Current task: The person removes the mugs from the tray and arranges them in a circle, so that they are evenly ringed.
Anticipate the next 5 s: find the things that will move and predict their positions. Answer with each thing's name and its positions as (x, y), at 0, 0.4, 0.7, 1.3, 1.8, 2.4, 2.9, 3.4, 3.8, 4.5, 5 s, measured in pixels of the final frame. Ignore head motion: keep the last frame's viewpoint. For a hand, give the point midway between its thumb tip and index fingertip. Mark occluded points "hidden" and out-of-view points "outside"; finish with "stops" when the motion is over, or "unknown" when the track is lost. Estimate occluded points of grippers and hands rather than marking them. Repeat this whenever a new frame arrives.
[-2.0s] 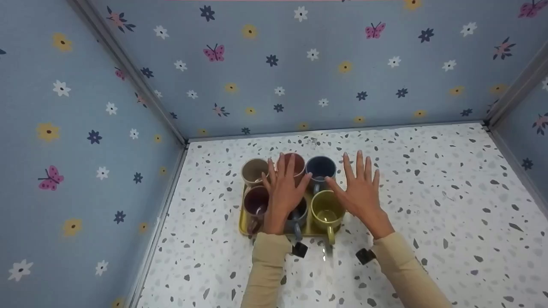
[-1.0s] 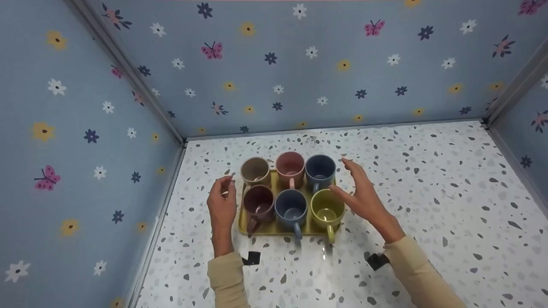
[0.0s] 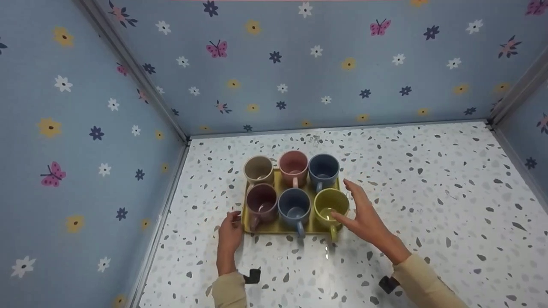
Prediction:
yellow-green mug: (330, 209) (330, 209) (330, 208) (330, 208) (333, 208) (340, 199) (345, 198) (351, 195) (364, 183) (382, 175) (388, 170)
right hand: (331, 193) (327, 199) (322, 201) (322, 201) (324, 201) (333, 192) (339, 190) (347, 188) (359, 176) (377, 166) (383, 160)

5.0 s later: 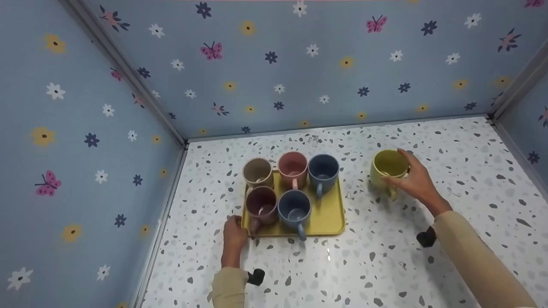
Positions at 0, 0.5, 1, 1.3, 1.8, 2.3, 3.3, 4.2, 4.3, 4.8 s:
yellow-green mug: (389, 169) (391, 166) (401, 163) (403, 163) (404, 163) stops
right hand: (384, 159) (388, 156) (399, 154) stops

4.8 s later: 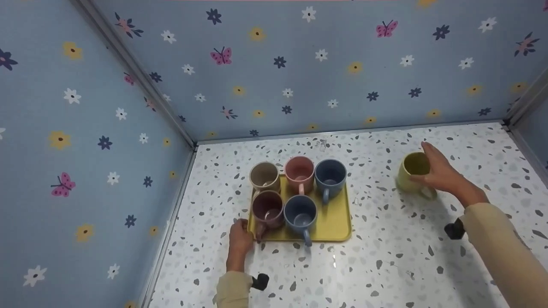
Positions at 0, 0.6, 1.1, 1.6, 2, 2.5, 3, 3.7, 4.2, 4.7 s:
right hand: (409, 155) (393, 149) (371, 155) (353, 164) (343, 168) (332, 172) (325, 169) (325, 169) (326, 173) (333, 172)

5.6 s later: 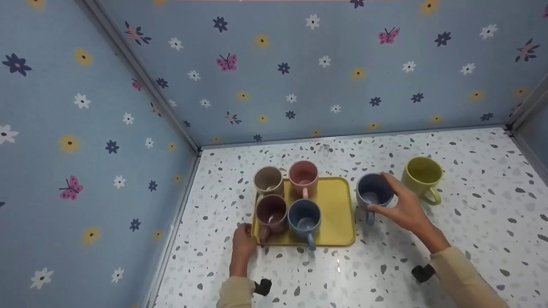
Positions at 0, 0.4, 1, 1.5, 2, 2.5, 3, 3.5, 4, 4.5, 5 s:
blue mug: (374, 192) (386, 197) (405, 201) (411, 201) (414, 200) (415, 199) (417, 199) (420, 200) (425, 200) stops
right hand: (370, 187) (382, 191) (402, 193) (408, 193) (411, 192) (414, 190) (416, 189) (417, 190) (418, 192) (421, 193) (426, 193)

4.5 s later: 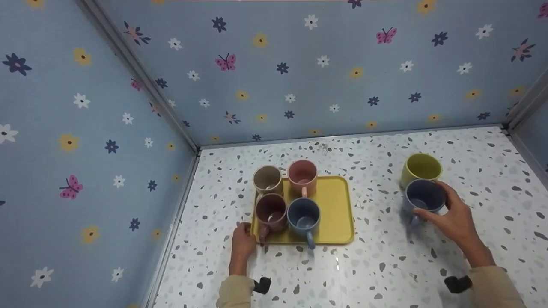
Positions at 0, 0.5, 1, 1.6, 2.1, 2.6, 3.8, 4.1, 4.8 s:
right hand: (419, 192) (423, 191) (425, 191) (429, 191) (432, 190) (432, 189) (413, 176) (399, 179) (373, 183)

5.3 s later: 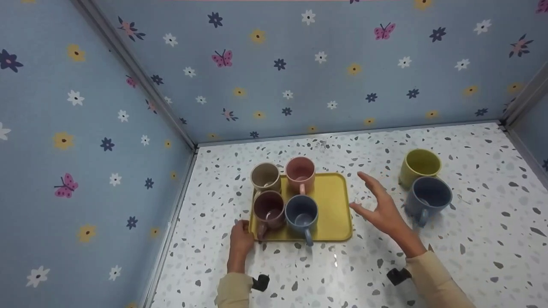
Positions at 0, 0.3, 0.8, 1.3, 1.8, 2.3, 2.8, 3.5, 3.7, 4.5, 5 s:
blue mug: (301, 213) (301, 213) (301, 213) (301, 214) (301, 213) (309, 216) (332, 213) (372, 211) (382, 213) (399, 218) (400, 217)
right hand: (349, 185) (336, 190) (317, 202) (300, 209) (298, 207) (307, 210) (330, 208) (370, 206) (379, 207) (393, 212) (395, 213)

